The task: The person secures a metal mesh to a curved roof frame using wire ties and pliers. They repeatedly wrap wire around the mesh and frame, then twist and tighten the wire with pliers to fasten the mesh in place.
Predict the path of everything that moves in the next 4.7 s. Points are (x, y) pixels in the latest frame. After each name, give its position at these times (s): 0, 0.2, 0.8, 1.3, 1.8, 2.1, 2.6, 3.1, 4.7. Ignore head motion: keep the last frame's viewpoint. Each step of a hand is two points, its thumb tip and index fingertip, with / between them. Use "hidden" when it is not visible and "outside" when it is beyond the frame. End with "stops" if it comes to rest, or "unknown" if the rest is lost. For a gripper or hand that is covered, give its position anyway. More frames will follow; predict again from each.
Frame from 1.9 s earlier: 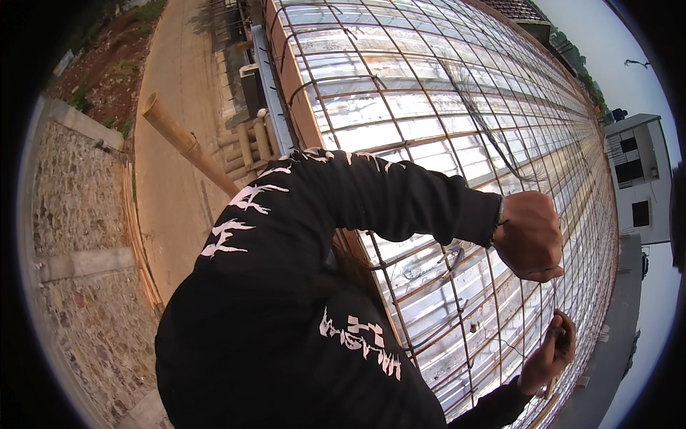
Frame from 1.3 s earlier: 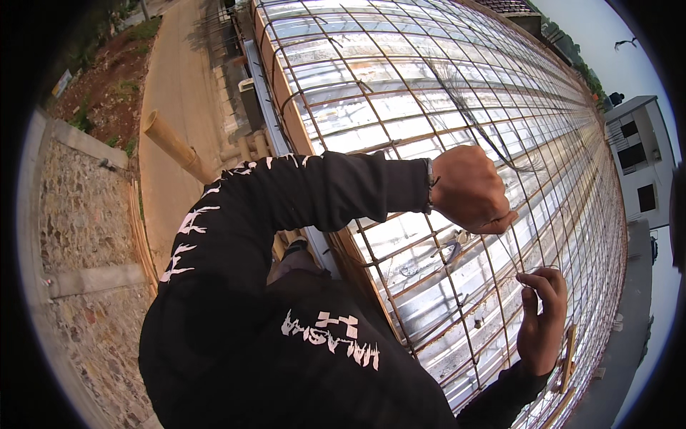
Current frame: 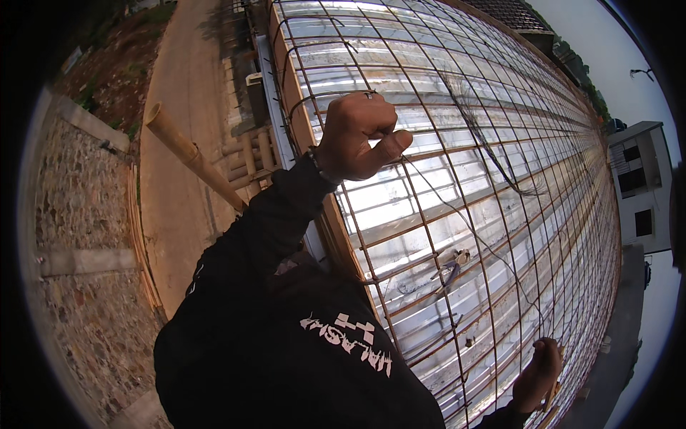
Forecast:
thin metal tie wire: (481, 241) (471, 217) (437, 229) (436, 279) (499, 314) (480, 333) (441, 271) (470, 304) (386, 411)
left hand: (407, 138)/(373, 139) (345, 66)/(311, 96) (287, 89)/(280, 126) (210, 72)/(223, 78) (466, 28)/(440, 25) (533, 76)/(523, 62) (579, 95)/(580, 89) (630, 133)/(625, 121) (467, 321)/(472, 286)
right hand: (543, 345)/(537, 351) (549, 338)/(543, 353) (569, 347)/(556, 364) (527, 366)/(521, 387) (496, 421)/outside outside (377, 408)/(360, 404) (364, 405)/(343, 397) outside

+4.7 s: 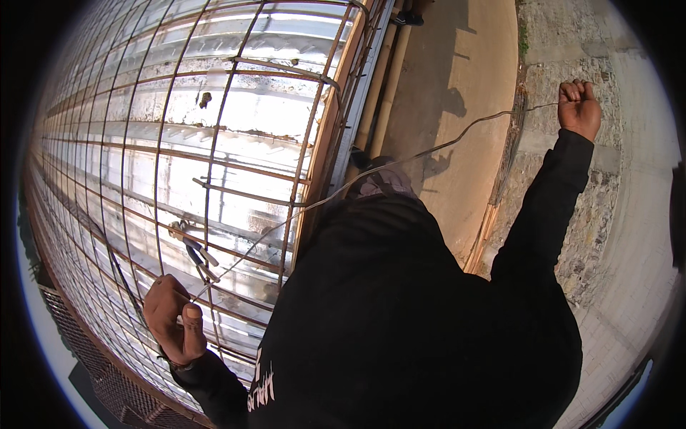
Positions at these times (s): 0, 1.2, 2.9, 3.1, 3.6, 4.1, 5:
thin metal tie wire: (370, 172) hidden (322, 102) (304, 57) (262, 187) (302, 278) (274, 243)
left hand: (195, 303)/(184, 313) (305, 269)/(290, 236) (239, 172)/(269, 177) (282, 184)/(299, 178) (214, 192)/(220, 194) (262, 215)/(274, 197) (270, 244)/(256, 238)

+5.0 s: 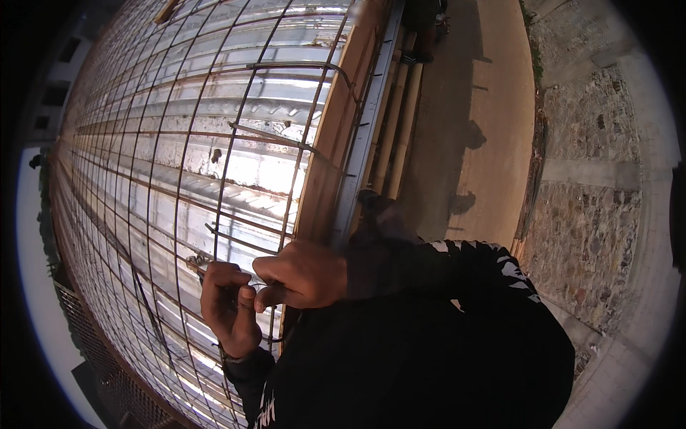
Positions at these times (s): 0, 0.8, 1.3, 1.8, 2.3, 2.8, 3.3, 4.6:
thin metal tie wire: (257, 284) (343, 248) (331, 221) (281, 176) (304, 191) (279, 211) (251, 214) (270, 222)
left hand: (250, 285)/(243, 279) (328, 311)/(316, 289) (288, 294)/(302, 284) (258, 264)/(279, 274) (279, 261)/(289, 275) (285, 256)/(301, 262) (233, 257)/(253, 259) (253, 252)/(258, 265)
right hand: (263, 308)/(282, 282) (346, 220)/(344, 207) (354, 183)/(347, 181) (297, 195)/(334, 216) (332, 116)/(339, 178) (280, 114)/(265, 161) (225, 243)/(280, 218) (225, 163)/(234, 182)

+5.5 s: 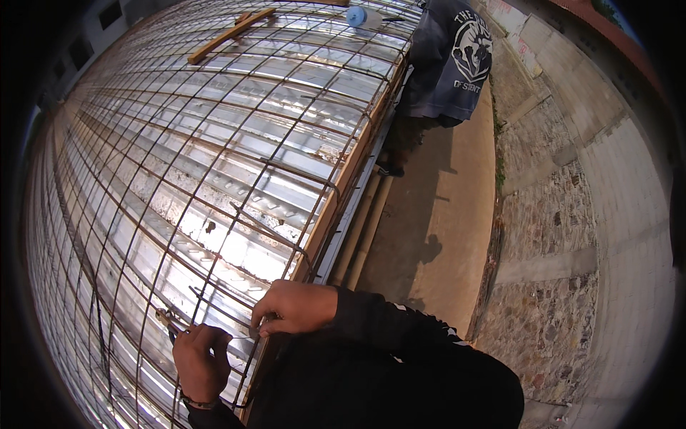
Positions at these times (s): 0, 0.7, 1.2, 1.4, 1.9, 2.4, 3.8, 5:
thin metal tie wire: (247, 337) (248, 303) (229, 320) (212, 306) (189, 312) (195, 295) (140, 382) (126, 336)
blue-handled pliers: (169, 324) (169, 324) (169, 324) hidden hidden hidden (180, 318) (251, 304)
left hand: (225, 337)/(223, 340) (194, 327)/(190, 321) (189, 317)/(184, 336) (181, 317)/(174, 344) (170, 320)/(165, 348) (177, 317)/(172, 338) (146, 397)/(145, 398) (129, 361)/(125, 359)
right hand: (266, 337)/(258, 324) (228, 301)/(226, 287) (230, 314)/(217, 309) (225, 291)/(219, 304) (212, 308)/(206, 322) (220, 289)/(221, 282) (168, 353)/(179, 318) (231, 320)/(240, 333)

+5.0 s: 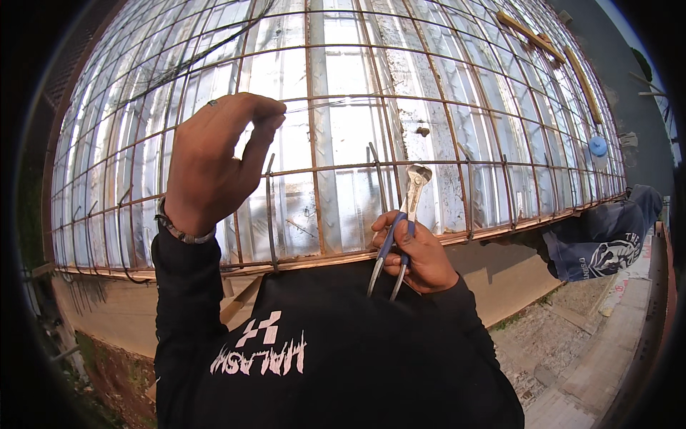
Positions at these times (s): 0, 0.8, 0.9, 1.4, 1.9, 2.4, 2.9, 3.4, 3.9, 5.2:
thin metal tie wire: (316, 105) (433, 135) (443, 138) (450, 167) (442, 183) (432, 180) (422, 187) (372, 225) (389, 172) (486, 228)
blue-handled pliers: (402, 220) (431, 208) (435, 207) (441, 207) (438, 218) (437, 217) (427, 225) (381, 253) (410, 120) (414, 130)
left hand: (271, 122)/(273, 115) (395, 124)/(403, 119) (406, 126)/(414, 121) (425, 158)/(430, 157) (414, 163)/(419, 163) (406, 166)/(408, 165) (405, 173)/(406, 171) (349, 206)/(355, 210) (375, 172)/(375, 168) (432, 200)/(370, 182)
right hand: (402, 222)/(379, 231) (416, 250)/(407, 215) (418, 246)/(413, 206) (437, 259)/(420, 195) (450, 270)/(425, 205) (450, 268)/(430, 200) (428, 247)/(421, 252) (371, 296)/(389, 293) (421, 139)/(433, 130) (508, 166)/(470, 171)

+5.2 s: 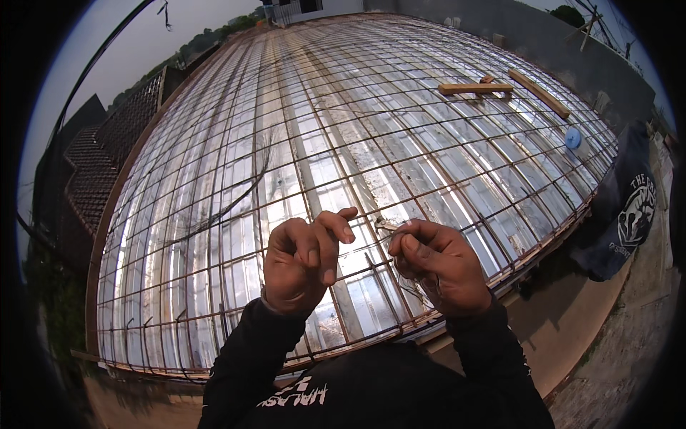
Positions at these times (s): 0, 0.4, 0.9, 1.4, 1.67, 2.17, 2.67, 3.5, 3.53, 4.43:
thin metal tie wire: (413, 273) (350, 252) (369, 233) (351, 318) (340, 310) (363, 286) (475, 353) (483, 333) (481, 334) hidden
left hand: (320, 261)/(308, 264) (301, 281)/(277, 268) (297, 226)/(290, 204) (306, 264)/(343, 214) (306, 218)/(321, 185) (325, 236)/(326, 227) (384, 337)/(397, 318) (390, 346)/(400, 322) (391, 344)/(399, 321) (403, 332)/(396, 326)
right hand: (407, 231)/(388, 245) (403, 275)/(366, 279) (403, 254)/(386, 267) (342, 317)/(328, 318) (349, 327)/(322, 325) (380, 310)/(364, 309) (477, 343)/(469, 337) (480, 328)/(478, 325) (479, 328)/(477, 325) (459, 331)/(457, 329)

